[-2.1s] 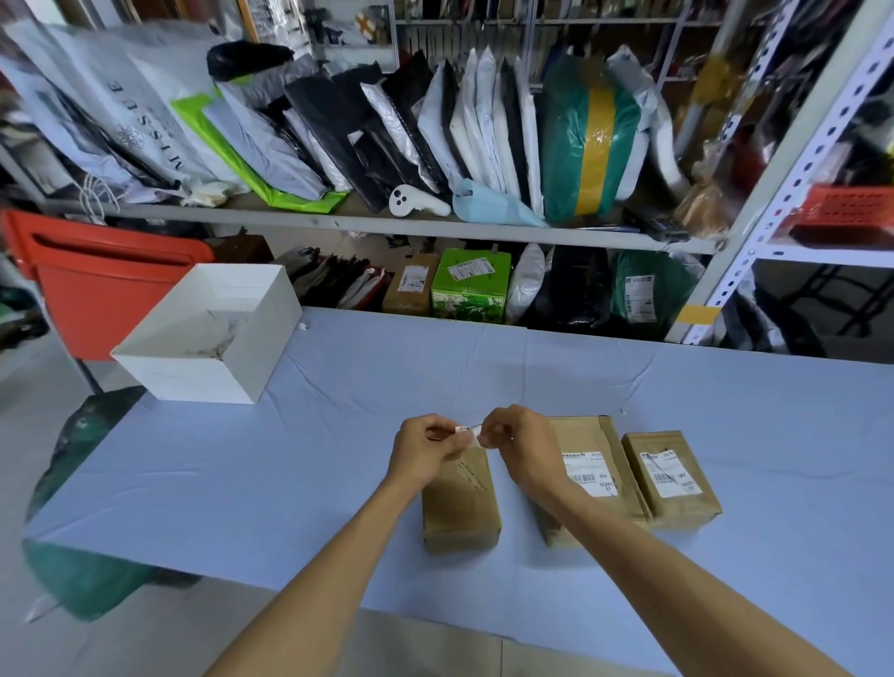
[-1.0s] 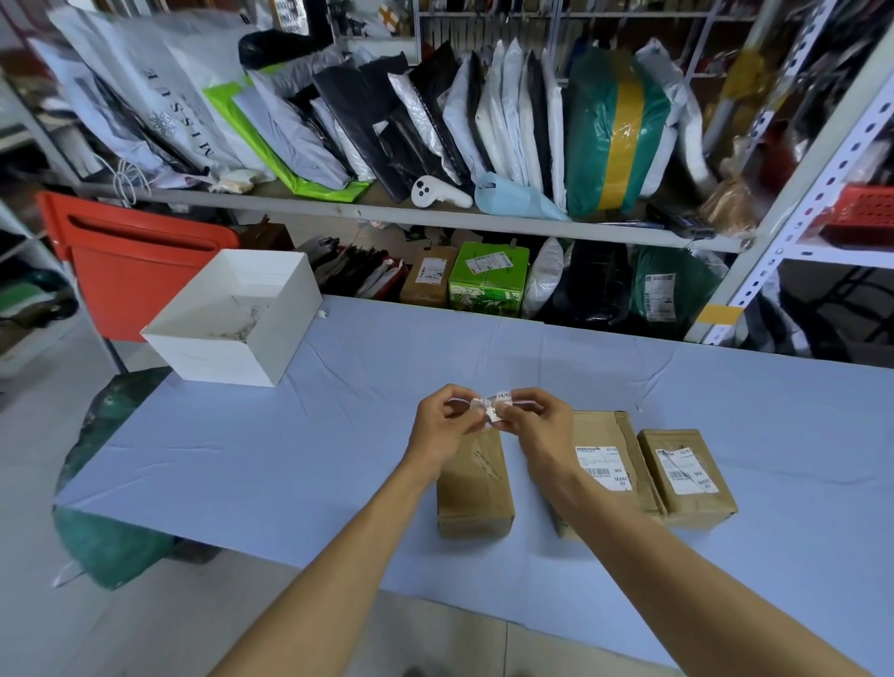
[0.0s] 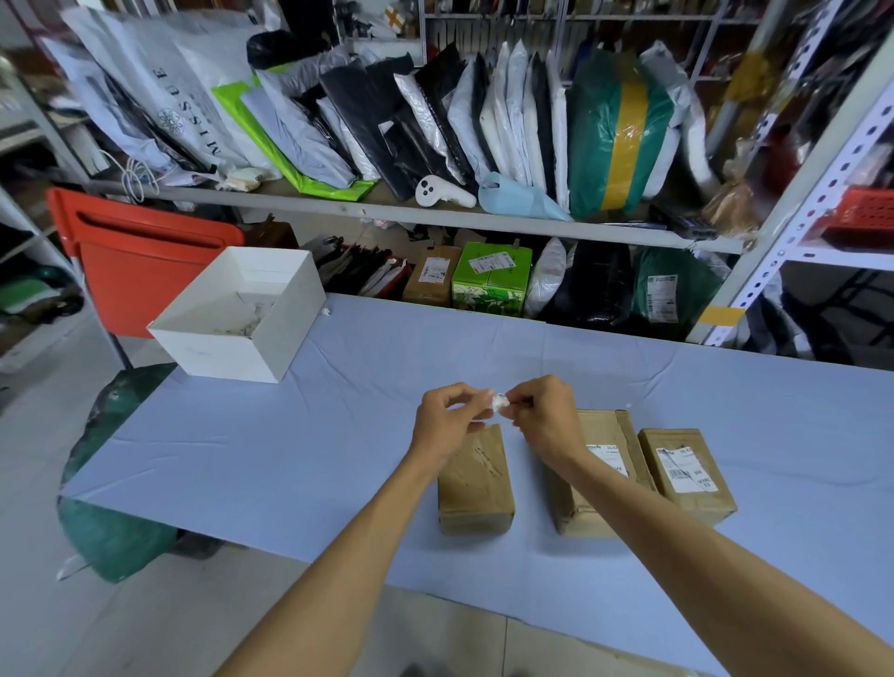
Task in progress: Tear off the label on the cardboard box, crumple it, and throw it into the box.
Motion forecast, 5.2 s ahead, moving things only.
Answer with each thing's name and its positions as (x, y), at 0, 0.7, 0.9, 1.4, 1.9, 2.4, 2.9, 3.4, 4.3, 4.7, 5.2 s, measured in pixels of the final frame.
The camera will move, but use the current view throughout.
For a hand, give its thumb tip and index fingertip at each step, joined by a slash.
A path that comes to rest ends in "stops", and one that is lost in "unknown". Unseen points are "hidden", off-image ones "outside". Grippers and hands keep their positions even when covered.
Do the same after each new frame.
small white paper label: (499, 402) (475, 404) (488, 401) (492, 399) (489, 405) (460, 405) (339, 393) (233, 356) hidden hidden hidden
left hand: (492, 392)/(492, 401) (476, 396)/(469, 377) (483, 392)/(478, 379) (492, 403)/(495, 395) (495, 400)/(486, 397) (463, 400)/(455, 402) (337, 390)/(331, 396) (236, 360)/(229, 365) (183, 289)/(182, 284) (202, 291)/(198, 286) (332, 314)/(334, 308)
right hand: (503, 404)/(501, 403) (487, 397)/(487, 386) (482, 388)/(487, 387) (499, 393)/(493, 403) (495, 403)/(493, 398) (458, 399)/(464, 399) (335, 389)/(337, 391) (234, 357)/(236, 354) (215, 284)/(217, 269) (218, 292)/(227, 271) (345, 312)/(360, 286)

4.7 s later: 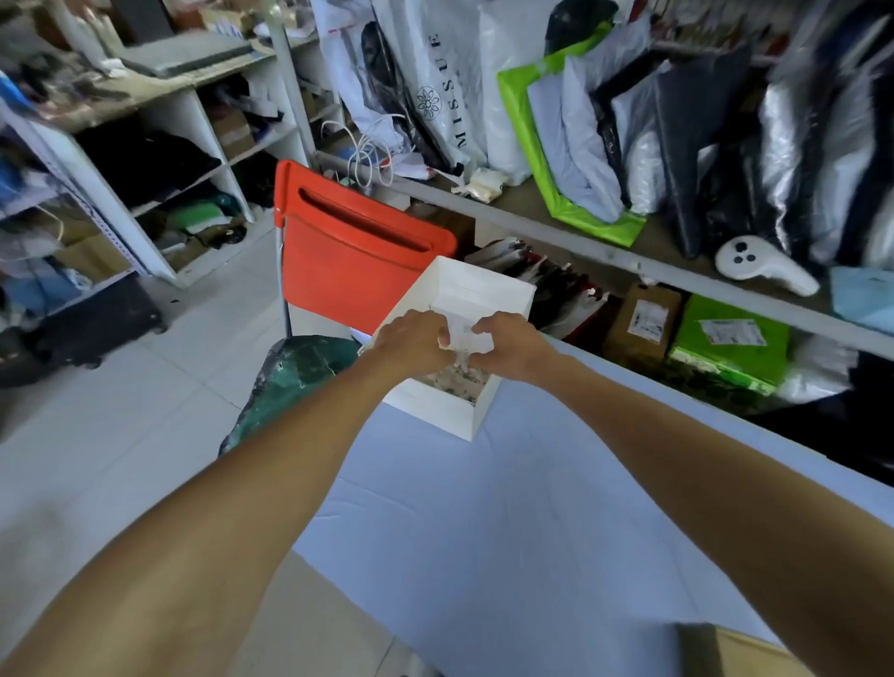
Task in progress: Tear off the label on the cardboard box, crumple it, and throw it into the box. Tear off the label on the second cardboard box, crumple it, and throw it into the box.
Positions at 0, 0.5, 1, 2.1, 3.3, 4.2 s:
left hand: (453, 353)/(445, 340) (625, 441)/(622, 427) outside outside outside outside
right hand: (469, 357)/(475, 324) (652, 450)/(664, 406) outside outside outside outside

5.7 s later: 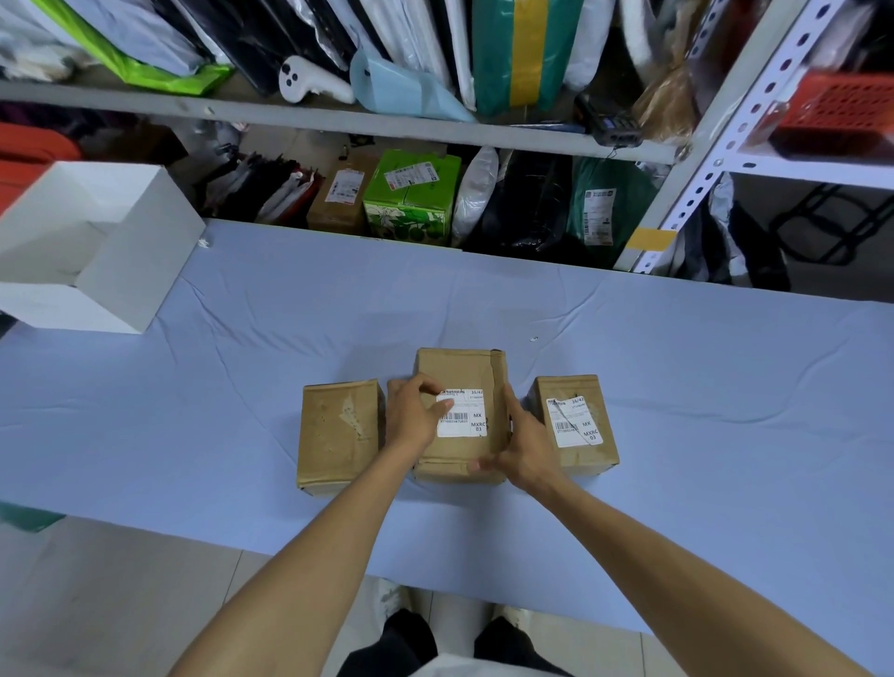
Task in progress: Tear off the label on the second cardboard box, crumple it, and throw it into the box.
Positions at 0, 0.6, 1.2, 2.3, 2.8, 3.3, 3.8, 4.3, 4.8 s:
left hand: (446, 401)/(441, 392) (441, 412)/(437, 381) (436, 447)/(430, 395) (438, 402)/(436, 401) (434, 405)/(438, 407) (432, 404)/(426, 393) (441, 412)/(437, 389) (443, 399)/(441, 402) (443, 405)/(441, 410)

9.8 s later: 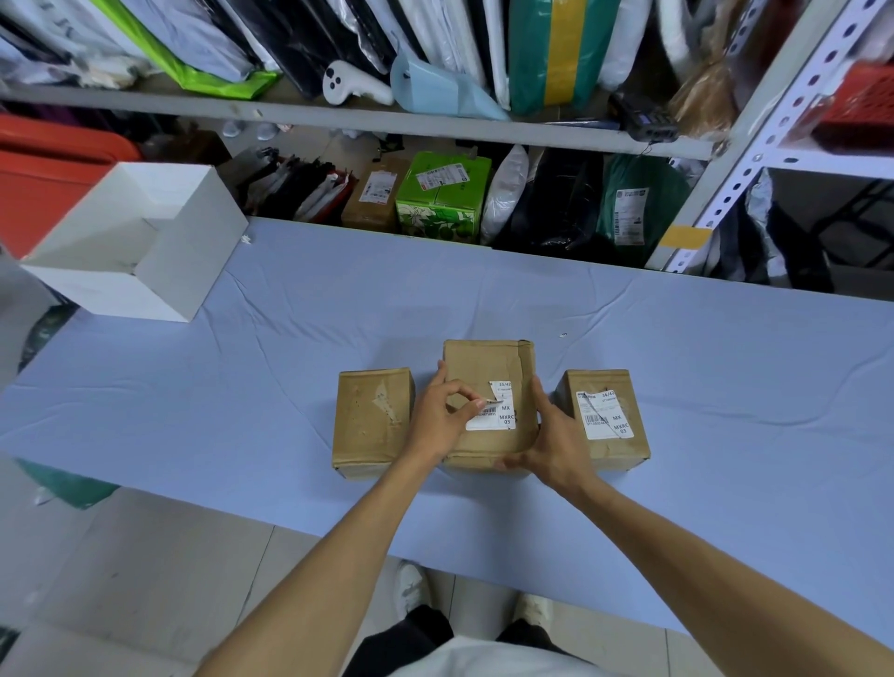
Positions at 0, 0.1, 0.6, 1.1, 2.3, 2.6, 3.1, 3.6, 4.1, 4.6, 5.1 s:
white barcode shipping label: (487, 410) (488, 410) (486, 412) (490, 413) (494, 415) (495, 412) (494, 412) (490, 414) (490, 418) (474, 382) (455, 364)
left hand: (484, 402)/(481, 400) (483, 402)/(482, 400) (485, 402)/(483, 399) (492, 402)/(490, 400) (496, 404)/(492, 402) (497, 401)/(494, 399) (493, 402)/(490, 400) (490, 403)/(487, 401) (485, 399)/(482, 396) (473, 394)/(461, 372) (456, 376)/(435, 343)

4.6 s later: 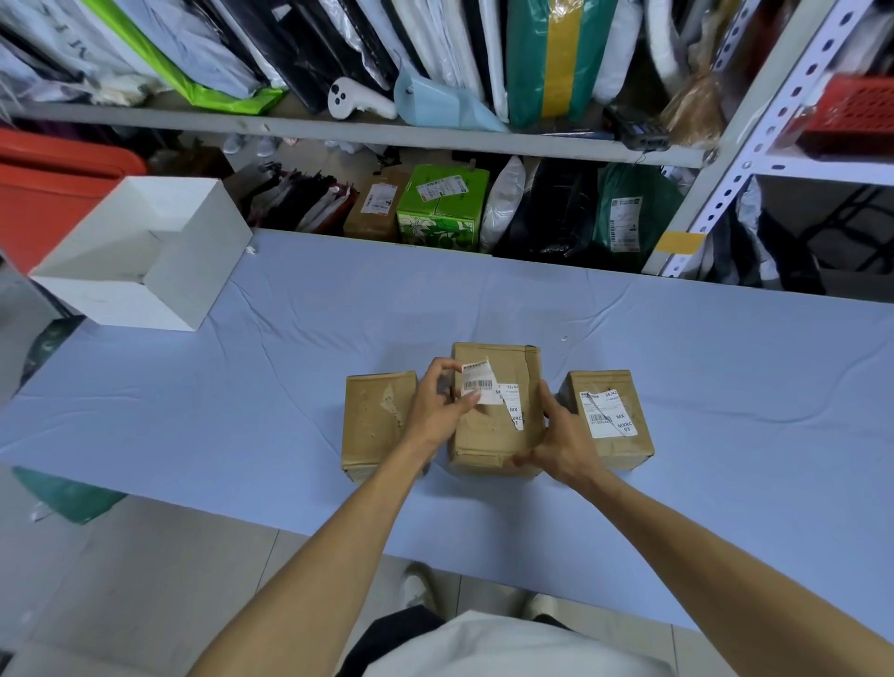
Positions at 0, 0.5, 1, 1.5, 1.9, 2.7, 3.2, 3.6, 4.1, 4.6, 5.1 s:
white barcode shipping label: (481, 382) (462, 366) (444, 345) (462, 350) (458, 351) stops
left hand: (480, 394)/(468, 372) (463, 377)/(442, 345) (479, 405)/(476, 356) (491, 425)/(485, 366) (503, 421)/(496, 382) (502, 420)/(499, 384) (503, 420)/(497, 380) (502, 423)/(491, 373) (501, 428)/(506, 383) stops
right hand: (510, 465)/(531, 389) (505, 460)/(538, 382) (507, 459)/(542, 376) (500, 465)/(551, 366) (501, 464)/(539, 362) (503, 465)/(537, 361) (500, 464)/(536, 362) (503, 462)/(530, 362) (506, 462)/(535, 361) (508, 465)/(541, 366) (506, 464)/(540, 366)

